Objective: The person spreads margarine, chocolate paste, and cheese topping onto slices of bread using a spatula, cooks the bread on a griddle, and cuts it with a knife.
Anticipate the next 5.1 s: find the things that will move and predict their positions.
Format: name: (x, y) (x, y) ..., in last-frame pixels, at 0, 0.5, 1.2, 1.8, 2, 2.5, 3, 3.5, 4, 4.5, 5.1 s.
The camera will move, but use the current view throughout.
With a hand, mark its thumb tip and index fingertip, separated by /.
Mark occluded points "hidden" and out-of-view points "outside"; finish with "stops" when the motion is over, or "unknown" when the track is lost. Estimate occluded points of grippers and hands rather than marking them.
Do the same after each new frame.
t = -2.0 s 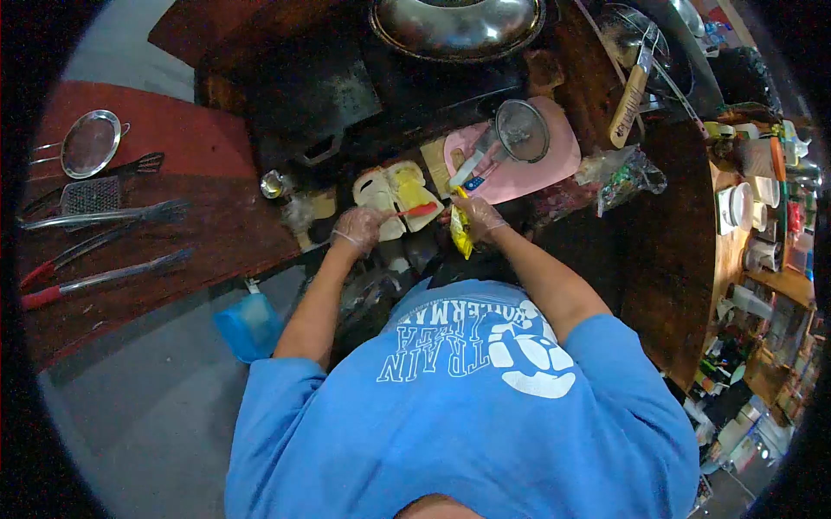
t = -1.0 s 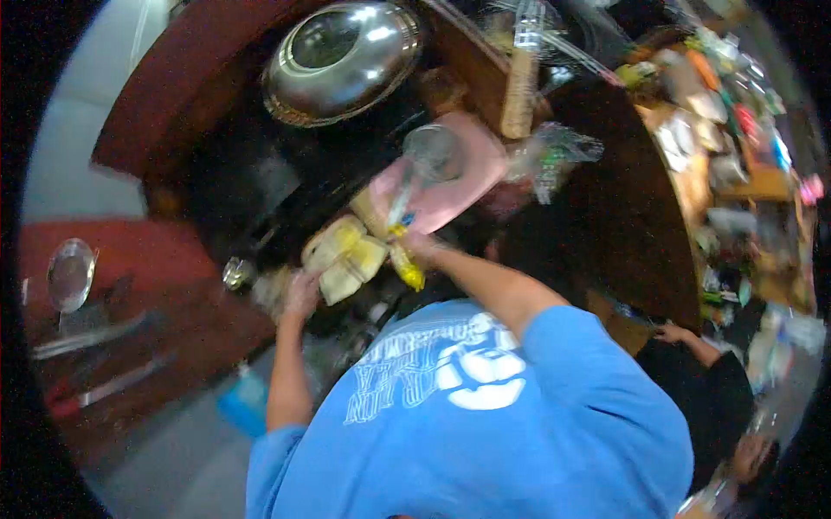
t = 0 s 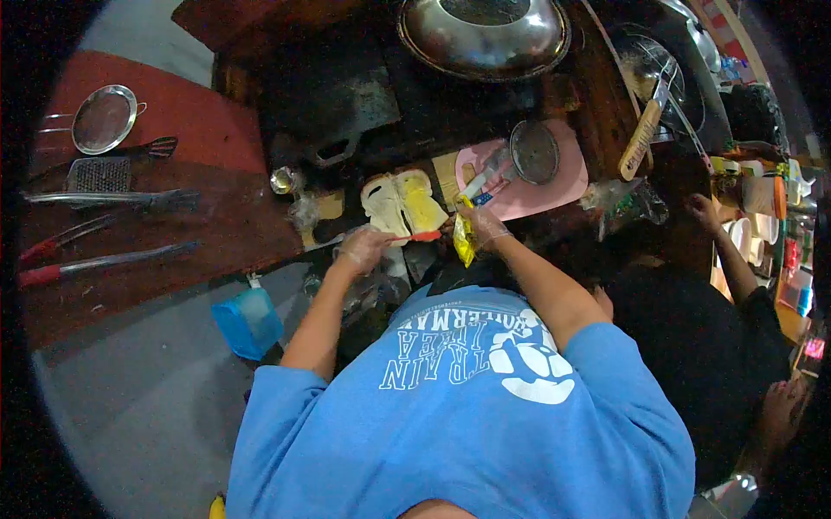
red spatula: (414, 237) (362, 206) (367, 216) (383, 241) (403, 243) (405, 212) (422, 205) (418, 211) (414, 210) (408, 220) (374, 204)
yellow margarine packet: (464, 236) (465, 238) (462, 238) (461, 241) (459, 238) (460, 241) (461, 237) (454, 228) (455, 225) (513, 236) (566, 208)
left hand: (384, 243)/(392, 238) (339, 224)/(341, 216) (355, 240)/(360, 233) (362, 264)/(367, 257) (380, 261)/(381, 255) (394, 233)/(395, 228) (406, 227)/(408, 229) (404, 232)/(407, 235) (403, 231)/(406, 235) (389, 229)/(388, 226) (354, 219)/(357, 213)
right hand: (459, 204)/(452, 214) (456, 207)/(452, 212) (454, 212)/(451, 207) (449, 211)/(449, 208) (451, 222)/(453, 203) (450, 212)/(451, 206) (447, 211)/(447, 207) (435, 214)/(445, 212) (438, 213)/(450, 212) (509, 205)/(506, 211) (576, 194)/(574, 192)

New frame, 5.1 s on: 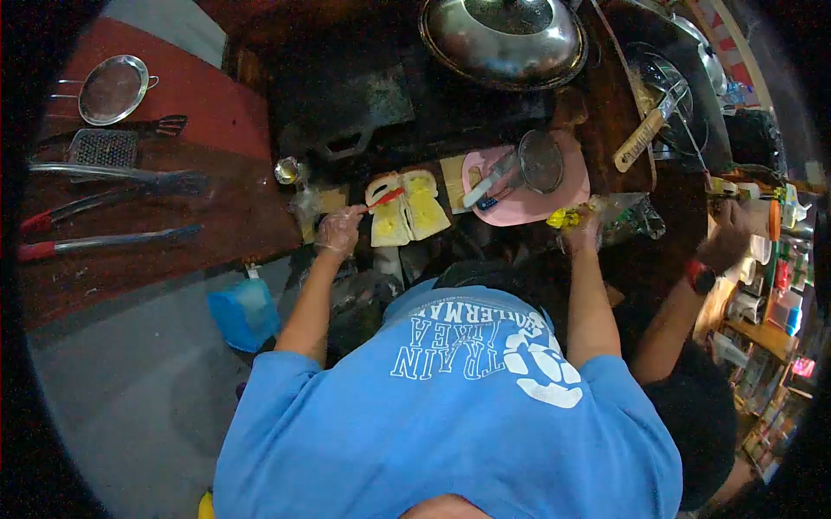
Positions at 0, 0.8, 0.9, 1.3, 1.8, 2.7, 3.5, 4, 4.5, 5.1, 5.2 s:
red spatula: (379, 201) (316, 101) (311, 82) (332, 74) (317, 70) (310, 85) (323, 102) (332, 108) (325, 135) (366, 236) (366, 236)
yellow margarine packet: (566, 218) (563, 164) (572, 162) (564, 181) stops
left hand: (359, 215)/(362, 210) (301, 126)/(303, 117) (298, 100)/(300, 97) (322, 86)/(319, 91) (307, 82)/(306, 86) (301, 97)/(304, 101) (315, 115)/(316, 117) (322, 128)/(320, 125) (319, 161)/(318, 154) (358, 257)/(360, 249) (356, 257)/(358, 248)
right hand: (578, 205)/(576, 203) (571, 168)/(569, 160) (576, 176)/(576, 171) (592, 259)/(590, 254) (562, 316)/(562, 313) (555, 321)/(553, 317) (553, 318)/(549, 319) (551, 312)/(547, 312) (552, 299)/(549, 299) (557, 295)/(553, 292) (558, 290)/(553, 288)

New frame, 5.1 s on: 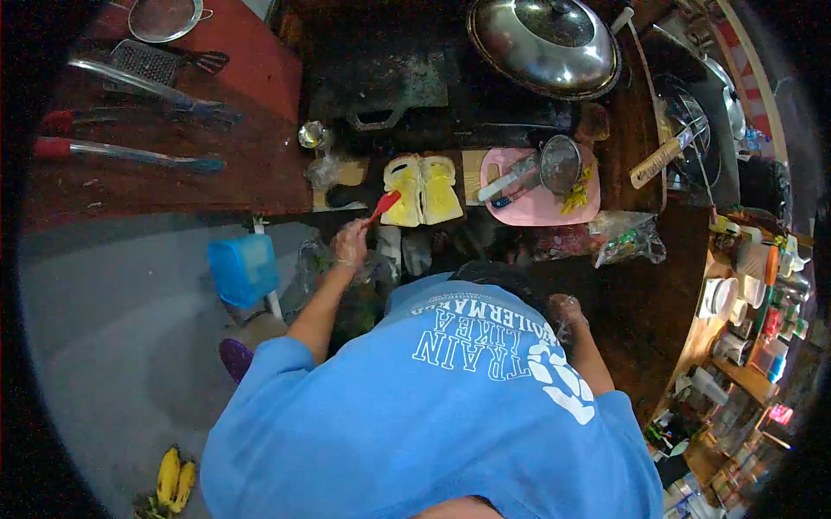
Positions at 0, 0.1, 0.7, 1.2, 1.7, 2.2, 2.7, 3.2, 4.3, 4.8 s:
red spatula: (378, 211) (378, 211) (386, 187) (392, 184) (382, 173) (390, 180) (377, 181) (392, 193) (434, 216) (432, 219)
left hand: (367, 231)/(370, 223) (365, 230)/(368, 222) (367, 205)/(372, 200) (365, 194)/(374, 186) (360, 192)/(367, 179) (365, 191)/(373, 184) (357, 196)/(361, 191) (373, 211)/(375, 210) (418, 232)/(417, 228) (419, 235)/(418, 240)
right hand: (553, 302)/(549, 300) (554, 298)/(549, 296) (553, 303)/(548, 301) (547, 292)/(544, 287) (547, 293)/(542, 291) (548, 287)/(541, 281) (548, 296)/(540, 292) (545, 296)/(540, 295) (468, 219)/(467, 212) (471, 223)/(468, 217)

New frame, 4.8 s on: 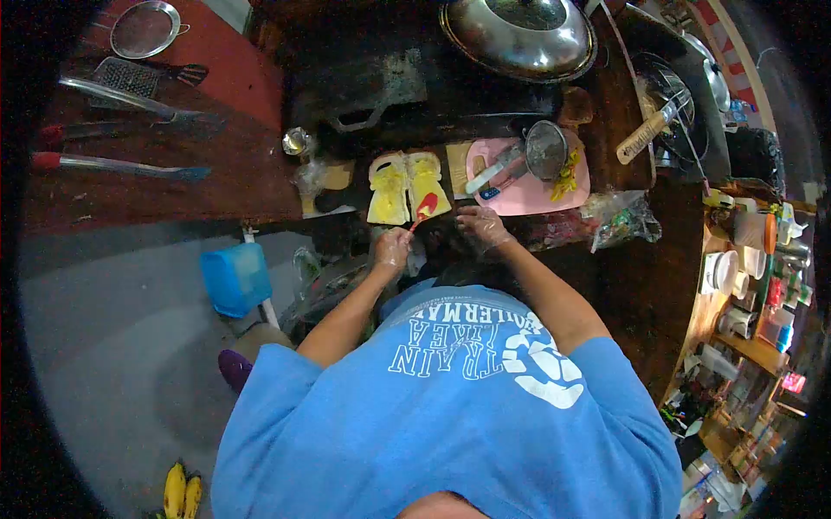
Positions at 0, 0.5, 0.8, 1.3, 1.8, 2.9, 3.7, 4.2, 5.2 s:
red spatula: (421, 215) (413, 207) (410, 204) (404, 234) (413, 226) hidden hidden hidden hidden
wooden cabinet door: (675, 265) (675, 265) (675, 265) (675, 265) (675, 265) (675, 265) (674, 264) (668, 271) (668, 250)
left hand: (409, 232)/(409, 238) (404, 227)/(400, 232) (400, 227)/(396, 230) (388, 258)/(390, 252) (401, 250)/(400, 246) (605, 218)/(609, 205) (618, 310)/(622, 305) (664, 318)/(676, 306) (638, 284)/(649, 276)
right hand: (461, 217)/(457, 211) (458, 215)/(458, 207) (452, 217)/(451, 207) (452, 214)/(448, 204) (461, 216)/(455, 209) (609, 360)/(605, 354) (644, 315)/(640, 316) (616, 307)/(609, 310) (677, 297)/(675, 295)

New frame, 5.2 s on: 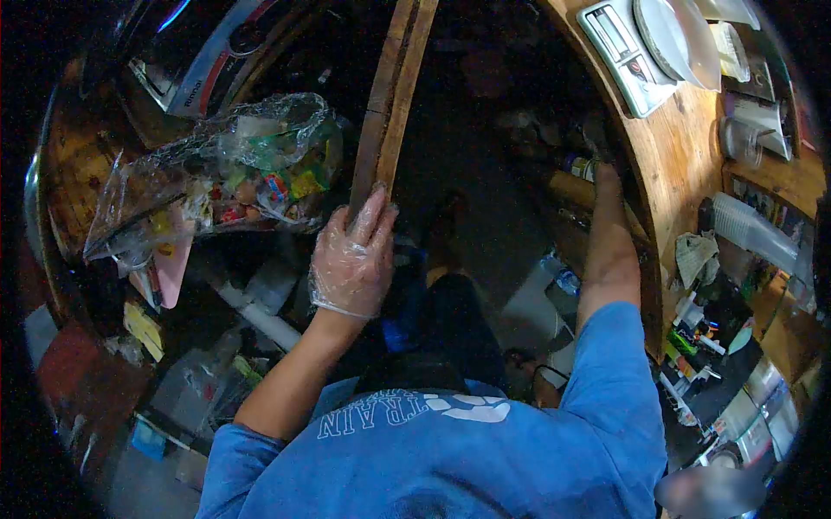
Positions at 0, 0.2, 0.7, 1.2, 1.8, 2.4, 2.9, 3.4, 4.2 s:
wooden cabinet door: (388, 110) (390, 109) (389, 78) (388, 64) (378, 71) (379, 74) (385, 72) (393, 71) (403, 40)
spread tub with maroon lid: hidden hidden (543, 218) (713, 222) (555, 145) (599, 130) hidden hidden hidden
left hand: (383, 241)/(392, 209) (384, 241)/(393, 211) (370, 239)/(378, 210) (354, 245)/(364, 213) (351, 233)/(361, 205) (351, 230)/(364, 200) (353, 232)/(368, 201) (353, 231)/(364, 202) (345, 240)/(360, 207)
right hand: (615, 126)/(612, 121) (605, 139)/(603, 132) (586, 251)/(587, 221) (725, 274)/(719, 245) (572, 170)/(565, 160) (620, 282)/(616, 268) (591, 151)/(595, 147) (530, 218)/(537, 213) (568, 217)/(563, 213)

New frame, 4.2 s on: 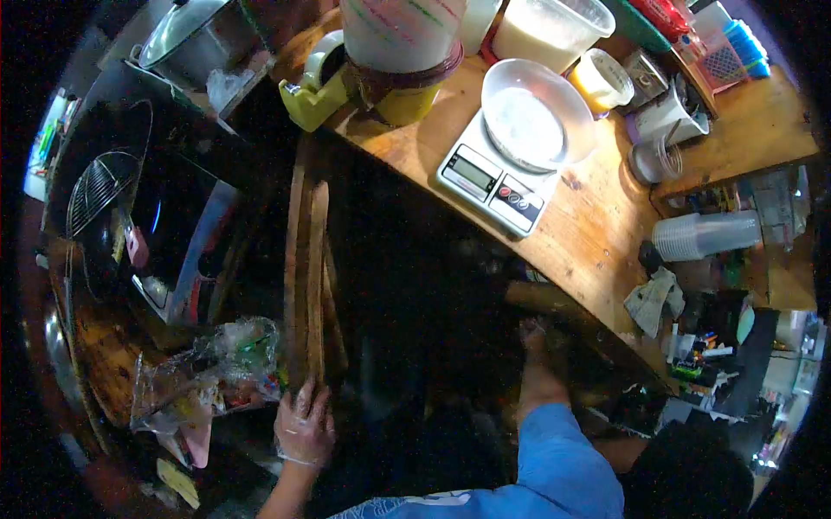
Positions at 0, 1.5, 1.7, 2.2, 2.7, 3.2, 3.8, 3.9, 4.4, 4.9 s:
wooden cabinet door: (308, 272) (278, 450) hidden hidden hidden hidden hidden hidden hidden hidden
white paste tub with red and yellow label: hidden (481, 463) outside hidden hidden outside outside outside outside hidden
white round tub lid: hidden (506, 494) hidden hidden hidden hidden (164, 447) (165, 448) (159, 457) (159, 457)
left hand: (324, 415)/(325, 392) outside/(345, 503) unknown
right hand: (539, 316)/(535, 314) (515, 511)/(519, 472) unknown

